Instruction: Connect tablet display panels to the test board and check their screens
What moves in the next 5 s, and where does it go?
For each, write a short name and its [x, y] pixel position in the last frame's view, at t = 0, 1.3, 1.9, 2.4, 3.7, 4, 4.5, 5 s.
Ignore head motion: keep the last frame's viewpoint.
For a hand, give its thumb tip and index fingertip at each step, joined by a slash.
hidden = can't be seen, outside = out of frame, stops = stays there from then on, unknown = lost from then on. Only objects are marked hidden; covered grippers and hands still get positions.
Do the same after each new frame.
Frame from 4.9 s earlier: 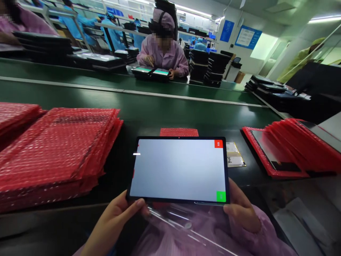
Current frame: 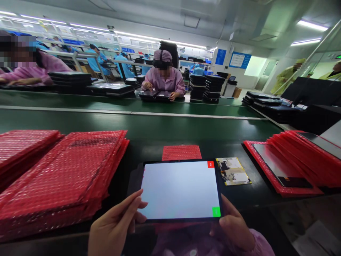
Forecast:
tablet display panel: [180, 190] [175, 187] [176, 187] [185, 172] [189, 175] stops
orange ribbon cable: hidden [212, 168] [212, 168] [202, 159] [198, 163] [195, 163] [196, 164] [196, 159]
blue pen-shaped tool: hidden hidden hidden [207, 173] [240, 203] [195, 188] [189, 184] [216, 191]
left hand: [141, 200]/[140, 191] [150, 184]/[148, 177] [148, 185]/[146, 176] [152, 184]/[152, 174] [188, 186]/[190, 162] [187, 181]/[188, 161] [185, 182]/[190, 165] [184, 174]/[188, 158]
right hand: [219, 226]/[213, 194] [232, 161]/[228, 158] [229, 166]/[224, 163] [206, 194]/[193, 183] [234, 205]/[229, 200] [190, 202]/[185, 199] [184, 210]/[182, 196] [214, 189]/[209, 177]

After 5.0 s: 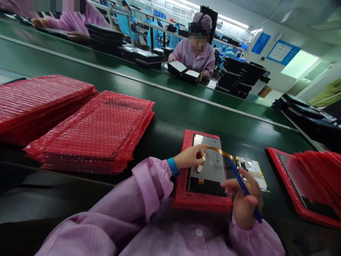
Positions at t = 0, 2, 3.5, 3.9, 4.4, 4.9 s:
orange ribbon cable: [216, 150] [210, 147] [203, 149] stops
blue pen-shaped tool: [245, 191] [328, 193] [274, 181] stops
left hand: [203, 161]/[209, 147] [203, 148]/[199, 141] [196, 149]/[192, 142] [198, 149]/[192, 142] [197, 149]/[194, 143] [198, 149]/[195, 143]
right hand: [247, 189]/[236, 173] [314, 166]/[306, 173] [254, 169]/[259, 179] stops

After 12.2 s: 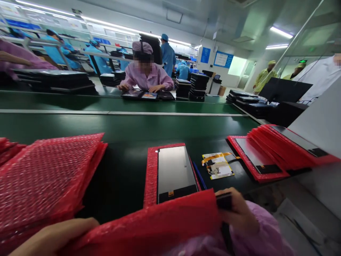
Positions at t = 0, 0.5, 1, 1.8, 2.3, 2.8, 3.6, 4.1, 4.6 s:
tablet display panel: hidden [211, 176] [242, 164] [194, 174] [175, 176] [172, 175] stops
orange ribbon cable: [218, 156] [218, 156] [218, 156] [218, 156] [218, 156] [218, 156] [217, 157] [178, 197] [183, 182]
red bubble-wrap sleeve: hidden [160, 177] [162, 179] [166, 184] [172, 180] stops

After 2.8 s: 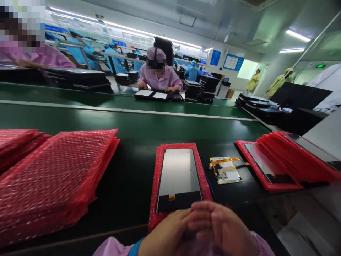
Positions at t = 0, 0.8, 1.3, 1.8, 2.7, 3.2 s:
orange ribbon cable: [225, 161] [225, 161] [186, 198] [191, 183] [186, 173] [184, 177]
left hand: [193, 253]/[208, 227] [169, 211]/[166, 186] [165, 213]/[177, 193] [180, 202]/[180, 183] [171, 214]/[177, 204] [171, 215]/[171, 204]
right hand: [211, 209]/[198, 200] [225, 164]/[224, 159] [180, 207]/[171, 200] [179, 210]/[181, 207] [175, 191]/[178, 189] [175, 196]/[175, 193]

